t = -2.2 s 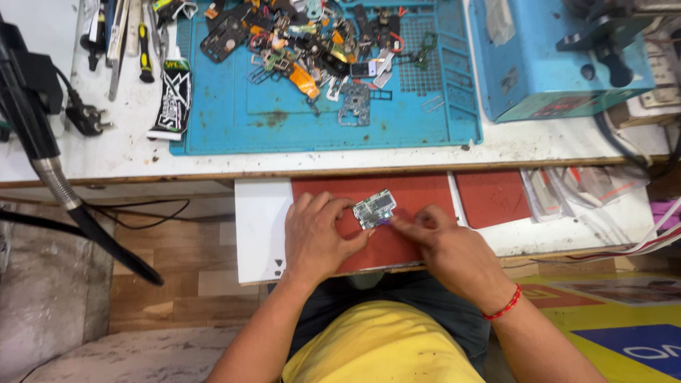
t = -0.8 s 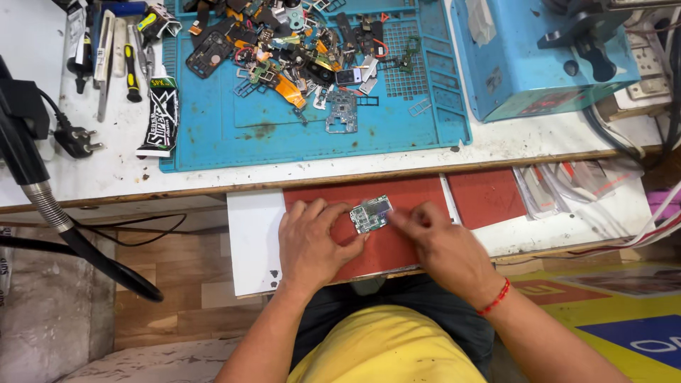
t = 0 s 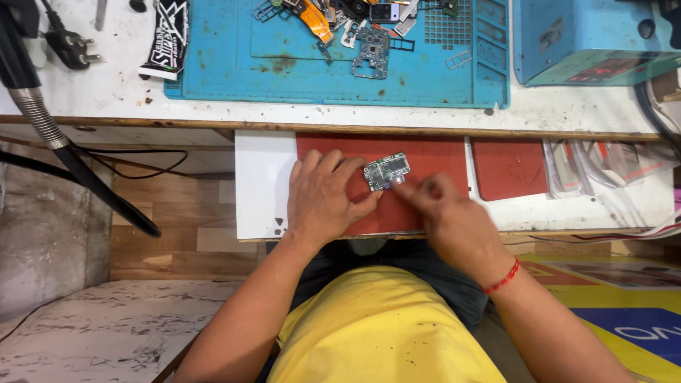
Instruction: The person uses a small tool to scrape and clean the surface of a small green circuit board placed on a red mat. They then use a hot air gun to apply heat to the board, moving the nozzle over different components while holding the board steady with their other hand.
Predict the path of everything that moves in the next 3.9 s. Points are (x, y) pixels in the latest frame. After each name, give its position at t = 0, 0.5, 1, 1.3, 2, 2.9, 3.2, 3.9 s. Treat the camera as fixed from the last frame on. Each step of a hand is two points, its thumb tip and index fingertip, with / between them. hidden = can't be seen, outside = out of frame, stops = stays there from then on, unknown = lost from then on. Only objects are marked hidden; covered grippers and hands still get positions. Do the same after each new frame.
small green circuit board: (386, 171) (387, 174) (389, 174) (393, 177) (405, 181) (377, 180) (377, 177) (375, 174)
purple toothbrush: (392, 185) (404, 162) (400, 189) (396, 194) (422, 187) (395, 181) (404, 166) (386, 185)
left hand: (376, 196)/(363, 163) (379, 197)/(362, 166) (378, 198)/(360, 163) (380, 200)/(364, 159) (404, 208)/(392, 165) (378, 207)/(356, 180) (378, 203)/(352, 182) (374, 203)/(350, 173)
right hand: (430, 213)/(399, 185) (434, 191)/(413, 161) (439, 217)/(406, 187) (414, 229)/(399, 185) (457, 220)/(428, 182) (427, 210)/(394, 175) (439, 203)/(413, 169) (425, 209)/(387, 183)

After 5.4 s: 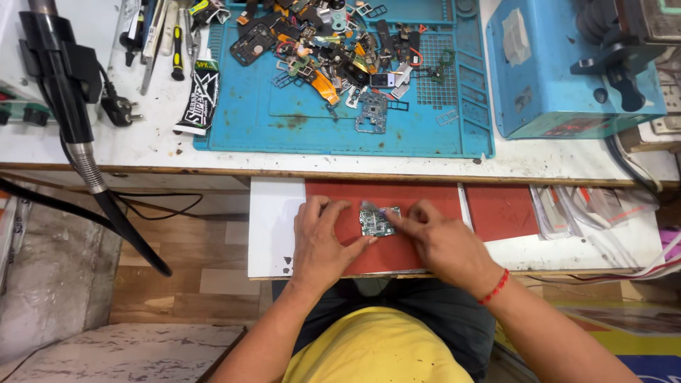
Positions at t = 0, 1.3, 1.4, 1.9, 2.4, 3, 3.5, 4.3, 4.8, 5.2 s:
purple toothbrush: (383, 214) (398, 225) (395, 236) (421, 266) (422, 307) (387, 238) (397, 226) (394, 231) (385, 246) (393, 218)
white pull-out tray: (458, 229) (458, 229) (458, 229) (452, 230) (446, 255) stops
left hand: (371, 241)/(349, 206) (380, 242)/(365, 202) (382, 243)/(367, 208) (383, 237)/(357, 217) (383, 251)/(360, 232) (380, 251)/(366, 225) stops
right hand: (416, 232)/(384, 209) (427, 252)/(403, 224) (436, 263)/(401, 232) (431, 291)/(432, 260) (427, 318)/(429, 301) (418, 270)/(391, 234) (426, 256)/(405, 226) (422, 267)/(397, 232) (421, 275)/(390, 245) (425, 256)/(402, 222)

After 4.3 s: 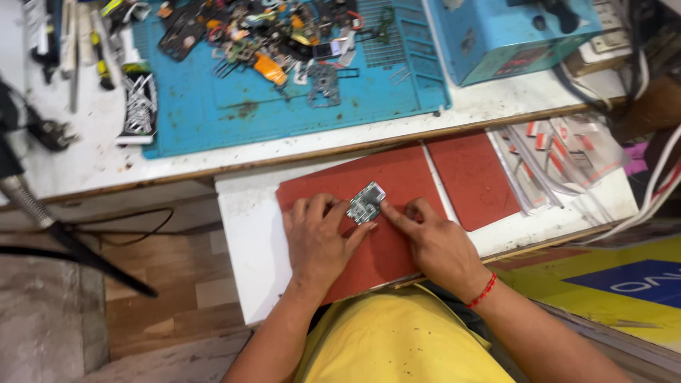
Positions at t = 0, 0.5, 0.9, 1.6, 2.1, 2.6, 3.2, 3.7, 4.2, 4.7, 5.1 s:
small green circuit board: (365, 203) (373, 200) (370, 202) (369, 199) (365, 201) (364, 201) (367, 200) (367, 199) (365, 200) (357, 206) (344, 220)
purple toothbrush: (380, 203) (373, 220) (377, 190) (391, 183) (379, 191) (376, 188) (375, 209) (380, 218) (370, 218) (371, 210) (398, 180)
left hand: (371, 228)/(350, 206) (367, 229)/(351, 207) (368, 228)/(350, 208) (363, 226)/(343, 202) (368, 226)/(343, 201) (368, 228)/(341, 202) (368, 229)/(346, 204) (367, 227)/(337, 192) (365, 226)/(347, 199) (367, 226)/(343, 194) (356, 237)/(333, 212)
right hand: (414, 232)/(383, 203) (414, 240)/(378, 217) (415, 221)/(386, 192) (424, 208)/(398, 180) (415, 212)/(388, 190) (414, 207)/(384, 186) (416, 223)/(381, 206) (419, 236)/(380, 209) (415, 242)/(375, 215) (417, 233)/(377, 209) (432, 210)/(403, 178)

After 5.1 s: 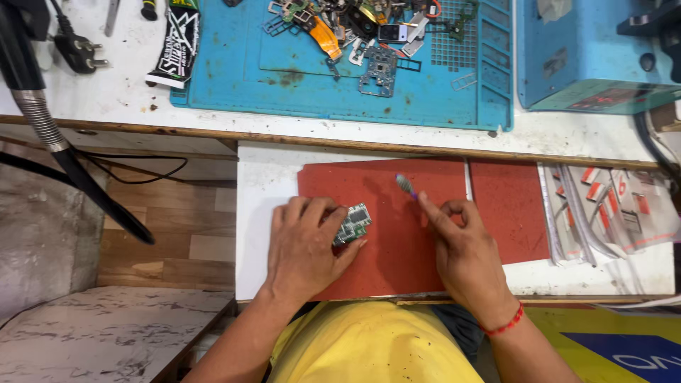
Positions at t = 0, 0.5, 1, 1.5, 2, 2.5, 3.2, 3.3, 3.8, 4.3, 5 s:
small green circuit board: (351, 224) (383, 198) (385, 197) (403, 186) (385, 201) (382, 204) (385, 202) (391, 195) stops
purple toothbrush: (415, 196) (395, 209) (378, 214) (388, 221) (403, 200) (403, 195) (407, 194) (387, 212) (389, 218) (373, 210) (389, 202)
left hand: (360, 245)/(342, 214) (383, 223)/(373, 180) (376, 222)/(366, 179) (379, 224)/(373, 174) (381, 222)/(361, 201) (383, 225)/(359, 204) (384, 224)/(361, 195) (380, 221)/(368, 191) (379, 224)/(367, 187) (374, 220)/(364, 182) (380, 217)/(359, 190)
right hand: (443, 234)/(421, 195) (430, 240)/(401, 207) (420, 246)/(384, 213) (427, 257)/(391, 223) (429, 241)/(410, 204) (430, 234)/(410, 196) (434, 225)/(415, 194) (417, 246)/(390, 213) (426, 246)/(392, 211) (414, 248)/(381, 207) (420, 240)/(397, 203)

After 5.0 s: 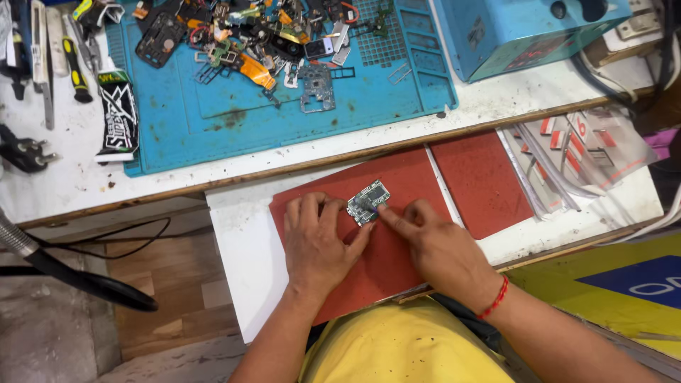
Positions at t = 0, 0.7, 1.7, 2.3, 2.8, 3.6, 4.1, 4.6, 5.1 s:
purple toothbrush: (375, 209) (390, 201) (388, 194) (369, 219) (372, 223) (395, 194) (386, 202) (382, 217) (374, 225)
right hand: (415, 239)/(382, 208) (420, 234)/(392, 202) (420, 222)/(397, 193) (415, 249)/(376, 220) (414, 251)/(377, 222) (428, 219)/(403, 189) (418, 226)/(390, 198) (419, 237)/(386, 215) (414, 251)/(379, 224)

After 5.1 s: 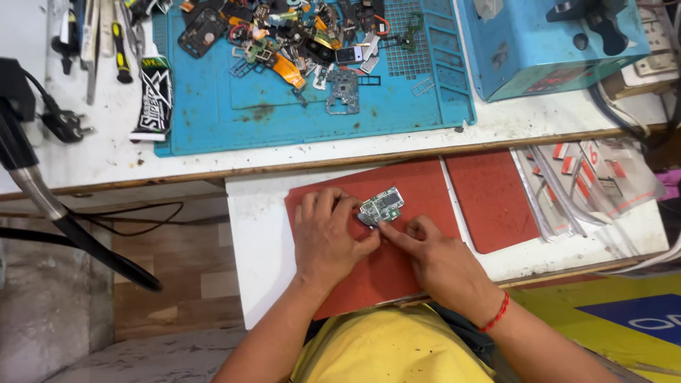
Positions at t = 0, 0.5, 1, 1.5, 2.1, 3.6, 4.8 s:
purple toothbrush: (378, 224) (381, 217) (393, 199) (387, 217) (387, 223) stops
right hand: (415, 254)/(383, 224) (419, 242)/(388, 216) (425, 227)/(401, 200) (429, 244)/(393, 215) (423, 248)/(390, 217) (427, 251)/(388, 225) (426, 257)/(392, 225)

